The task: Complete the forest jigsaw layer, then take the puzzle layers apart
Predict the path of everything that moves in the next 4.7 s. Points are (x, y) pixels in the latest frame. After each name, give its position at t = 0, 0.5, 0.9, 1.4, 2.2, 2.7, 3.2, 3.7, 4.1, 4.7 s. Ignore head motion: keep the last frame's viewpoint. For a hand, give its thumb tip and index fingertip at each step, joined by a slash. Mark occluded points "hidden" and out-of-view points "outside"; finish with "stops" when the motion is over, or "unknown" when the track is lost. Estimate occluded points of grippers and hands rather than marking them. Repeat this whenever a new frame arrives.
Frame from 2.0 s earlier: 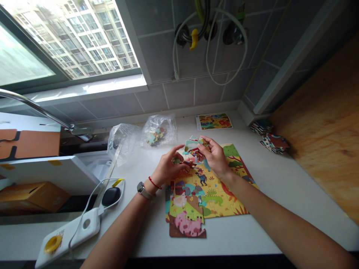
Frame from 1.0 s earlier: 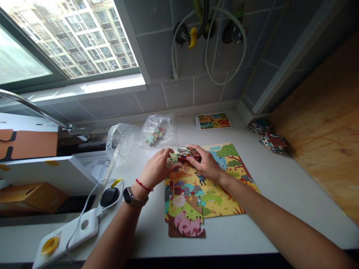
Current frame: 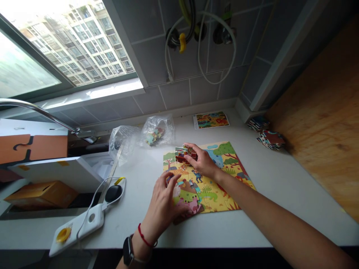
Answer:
pink dinosaur jigsaw pieces: (187, 200) (186, 200) (186, 199) (187, 201) (186, 198) (186, 196) (187, 194) (188, 196) (188, 197) (191, 191)
left hand: (185, 204)/(181, 177) (169, 181)/(175, 173) (178, 196)/(181, 184) (180, 215)/(184, 184) (180, 206)/(185, 184) (181, 206)/(182, 175) (183, 203)/(186, 178) (181, 202)/(184, 181) (178, 200)/(185, 180) (186, 193)/(194, 174)

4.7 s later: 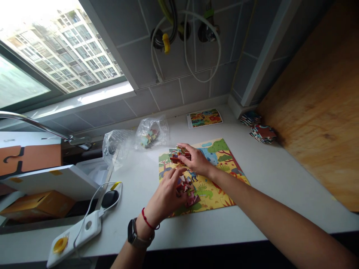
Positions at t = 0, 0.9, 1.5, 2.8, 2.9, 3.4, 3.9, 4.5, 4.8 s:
stack of jigsaw pieces: (179, 155) (180, 154) (185, 149) (177, 151) (175, 153) (177, 158) (176, 161) (177, 160) (178, 156)
pink dinosaur jigsaw pieces: (186, 191) (179, 185) (175, 153) hidden hidden hidden hidden hidden hidden
left hand: (182, 192)/(188, 173) (177, 192)/(186, 169) (176, 158)/(179, 140) (177, 155)/(164, 136) (176, 153)/(164, 135) (176, 155)/(178, 141) (170, 149)/(180, 142) (172, 147)/(180, 144) (160, 143)/(159, 138)
right hand: (179, 156)/(176, 145) (180, 155)/(176, 144) (180, 151)/(178, 140) (180, 154)/(179, 140) (180, 158)/(176, 143) (179, 163)/(174, 147) (177, 165)/(173, 151) (178, 163)/(173, 151) (180, 158)/(177, 145)

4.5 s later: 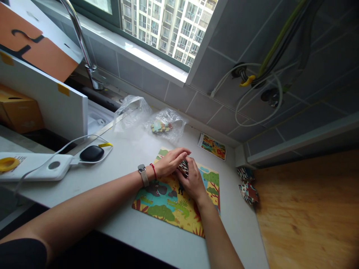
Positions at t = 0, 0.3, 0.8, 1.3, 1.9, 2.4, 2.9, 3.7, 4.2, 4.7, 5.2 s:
stack of jigsaw pieces: (183, 167) (184, 164) (182, 127) (175, 123) (167, 118) stops
green treetop jigsaw pieces: (214, 179) (214, 179) (214, 179) (214, 179) (214, 179) (214, 179) (215, 178) (223, 177) (206, 175) (206, 171) (198, 170)
left hand: (186, 153)/(191, 155) (173, 140)/(174, 135) (175, 144)/(173, 150) (175, 144)/(174, 151) (176, 145)/(174, 151) (175, 145)/(175, 152) (176, 144)/(175, 150) (175, 142)/(175, 148) (176, 145)/(176, 151) stops
right hand: (178, 169)/(180, 156) (182, 166)/(186, 153) (182, 125)/(184, 125) unknown

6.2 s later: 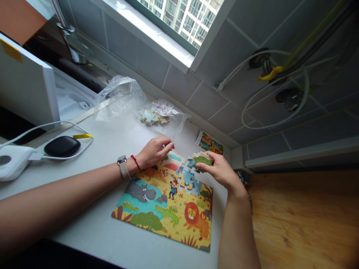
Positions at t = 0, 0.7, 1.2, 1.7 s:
green treetop jigsaw pieces: (201, 161) (190, 169) (181, 163) (188, 164)
right hand: (195, 165)/(198, 162) (185, 174)/(188, 167) (177, 170)/(182, 158) (181, 169)/(183, 163)

